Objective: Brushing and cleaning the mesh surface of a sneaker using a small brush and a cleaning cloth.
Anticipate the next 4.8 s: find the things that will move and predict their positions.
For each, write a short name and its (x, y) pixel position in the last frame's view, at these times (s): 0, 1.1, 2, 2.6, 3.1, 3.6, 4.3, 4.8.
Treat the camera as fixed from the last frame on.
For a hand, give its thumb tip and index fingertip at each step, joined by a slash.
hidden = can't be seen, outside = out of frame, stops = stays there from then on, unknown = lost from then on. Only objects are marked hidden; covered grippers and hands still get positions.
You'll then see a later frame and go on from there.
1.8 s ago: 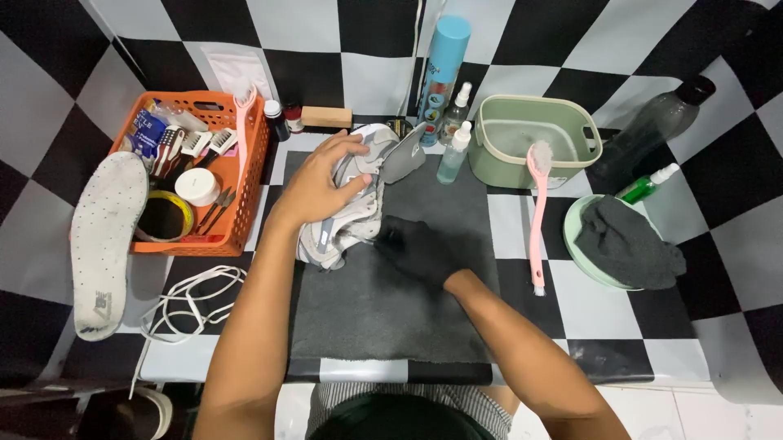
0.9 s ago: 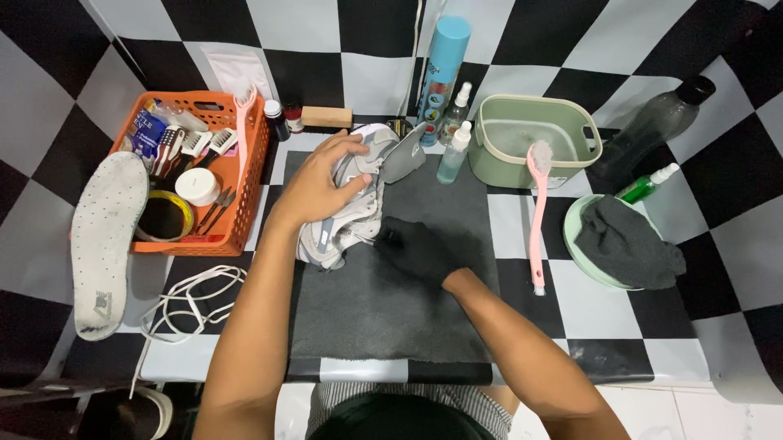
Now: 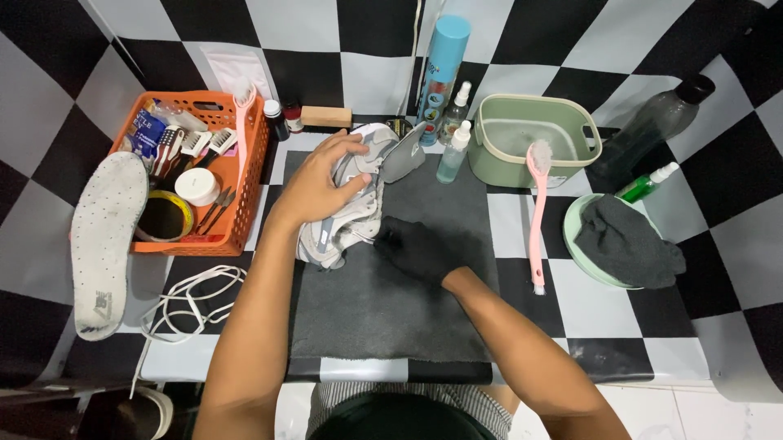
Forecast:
small cleaning brush: (371, 242) (382, 233) (480, 189) (560, 137) (605, 140) (429, 210) (359, 251) (385, 229)
right hand: (377, 241)/(380, 238) (384, 234)/(385, 235) (515, 197)/(506, 192) (576, 133)/(585, 132) (611, 149)/(614, 146) (454, 220)/(457, 212) (369, 261)/(366, 245) (386, 240)/(391, 238)

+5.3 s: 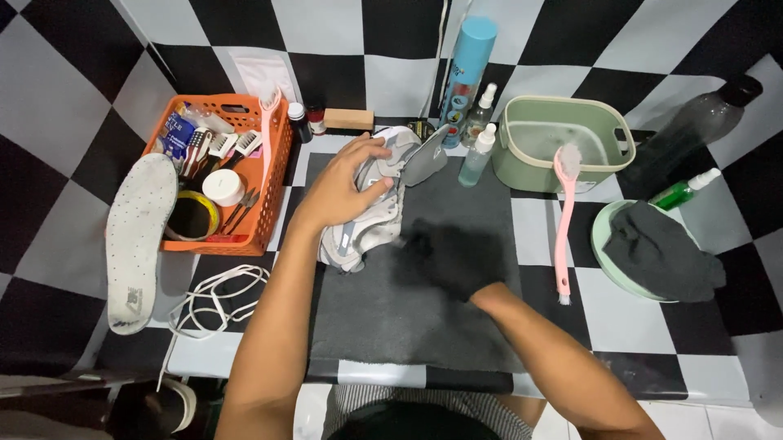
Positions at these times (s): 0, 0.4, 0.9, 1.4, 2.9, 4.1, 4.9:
small cleaning brush: (403, 242) (415, 226) (405, 247) (410, 244) (386, 253) (375, 260) (400, 244)
right hand: (411, 246)/(410, 247) (426, 230)/(430, 235) (422, 249)/(424, 246) (418, 249)/(419, 244) (397, 265)/(388, 244) (382, 266)/(380, 258) (399, 254)/(400, 241)

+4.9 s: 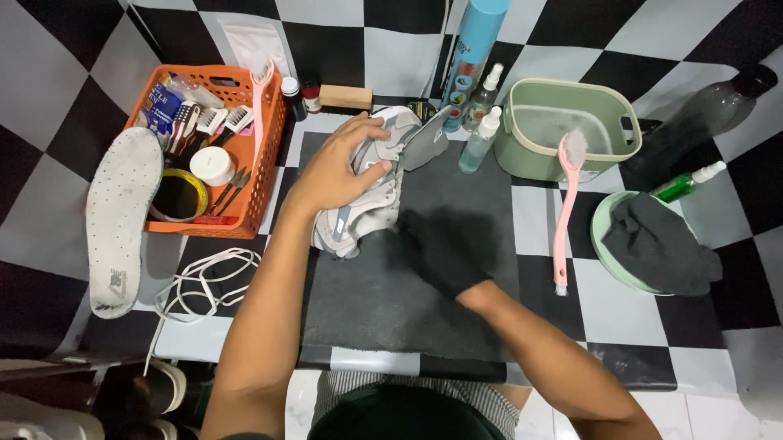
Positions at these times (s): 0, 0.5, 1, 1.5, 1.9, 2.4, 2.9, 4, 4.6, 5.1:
small cleaning brush: (396, 229) (401, 226) (378, 243) (404, 219) (381, 237) (403, 215) (373, 243) (397, 225) (401, 226) (406, 222)
right hand: (395, 239)/(397, 225) (402, 233)/(403, 227) (389, 245)/(389, 249) (406, 214)/(407, 234) (391, 246)/(388, 240) (402, 224)/(406, 224) (381, 249)/(378, 244) (398, 242)/(398, 233) (404, 236)/(406, 235) (410, 230)/(409, 226)

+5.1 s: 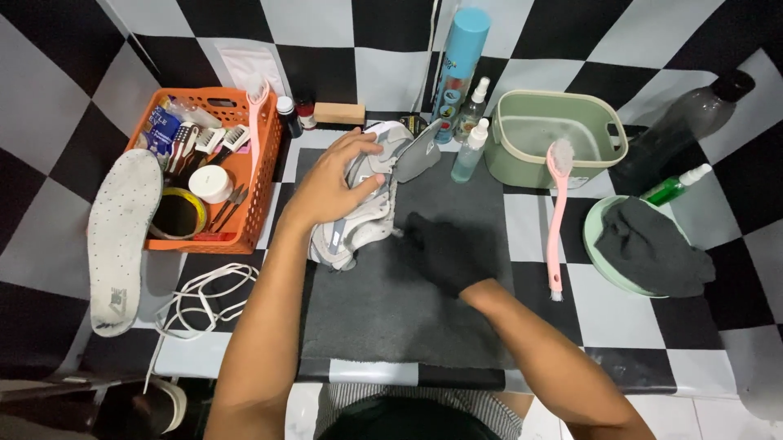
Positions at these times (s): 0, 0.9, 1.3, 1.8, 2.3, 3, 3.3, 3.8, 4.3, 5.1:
grey and white sneaker: (363, 197) (365, 196) (368, 194) (363, 194) (360, 201) (349, 198) (341, 190) (346, 191) stops
small cleaning brush: (400, 233) (579, 147) (569, 137) (623, 146) (421, 203) (396, 227) (387, 223) (367, 255) (392, 216) (368, 256)
left hand: (381, 180)/(383, 151) (385, 180)/(386, 152) (384, 179)/(386, 149) (381, 174)/(384, 150) (369, 186)/(380, 153) (343, 166)/(359, 148) (328, 156)/(338, 141) (337, 157)/(346, 144) stops
right hand: (404, 241)/(403, 237) (574, 148)/(575, 142) (591, 113)/(595, 112) (622, 158)/(628, 146) (451, 204)/(450, 197) (411, 228)/(412, 226) (393, 230)/(402, 232) (379, 264)/(386, 269) (400, 231)/(403, 227) (376, 253)/(392, 263)

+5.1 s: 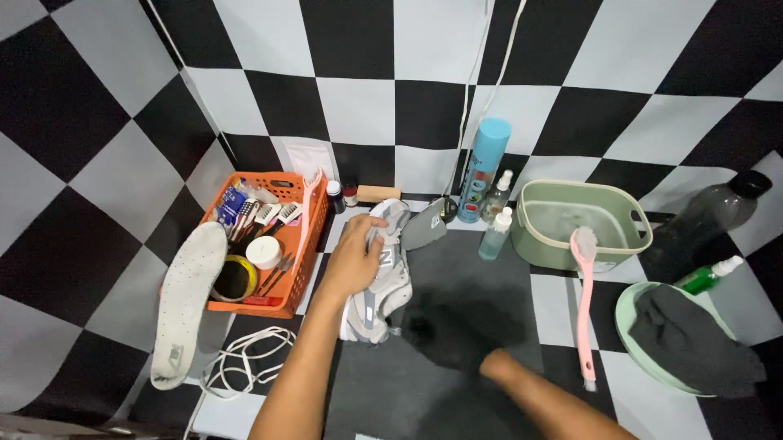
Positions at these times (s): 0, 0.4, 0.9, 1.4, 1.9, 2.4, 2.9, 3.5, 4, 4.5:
small cleaning brush: (396, 331) (411, 308) (402, 320) (419, 299) (396, 335) (422, 294) (405, 321) (404, 322) (495, 263) (609, 229)
right hand: (404, 329)/(419, 339) (427, 320)/(431, 317) (420, 337)/(415, 325) (428, 303)/(432, 308) (407, 337)/(413, 344) (425, 302)/(431, 305) (427, 322)/(425, 314) (421, 325)/(418, 318) (525, 274)/(521, 260) (630, 224)/(631, 224)

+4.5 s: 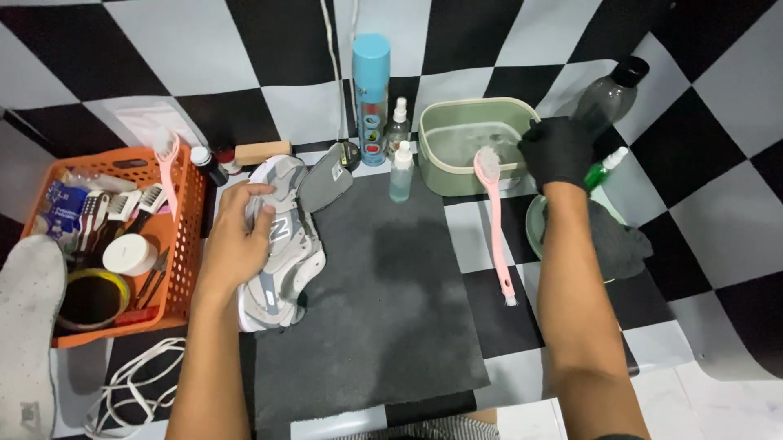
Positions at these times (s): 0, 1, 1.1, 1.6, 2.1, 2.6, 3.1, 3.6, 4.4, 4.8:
small cleaning brush: (510, 142) (547, 143) (552, 161) (342, 249) (331, 279) (334, 251) (314, 303) (330, 256) (314, 301) (323, 266)
right hand: (528, 132)/(530, 131) (571, 146)/(575, 142) (574, 146)/(580, 141) (363, 245)/(366, 246) (330, 285)/(336, 284) (349, 261)/(348, 246) (327, 305)/(330, 301) (337, 270)/(344, 259) (325, 305)/(332, 301) (327, 292)/(328, 284)

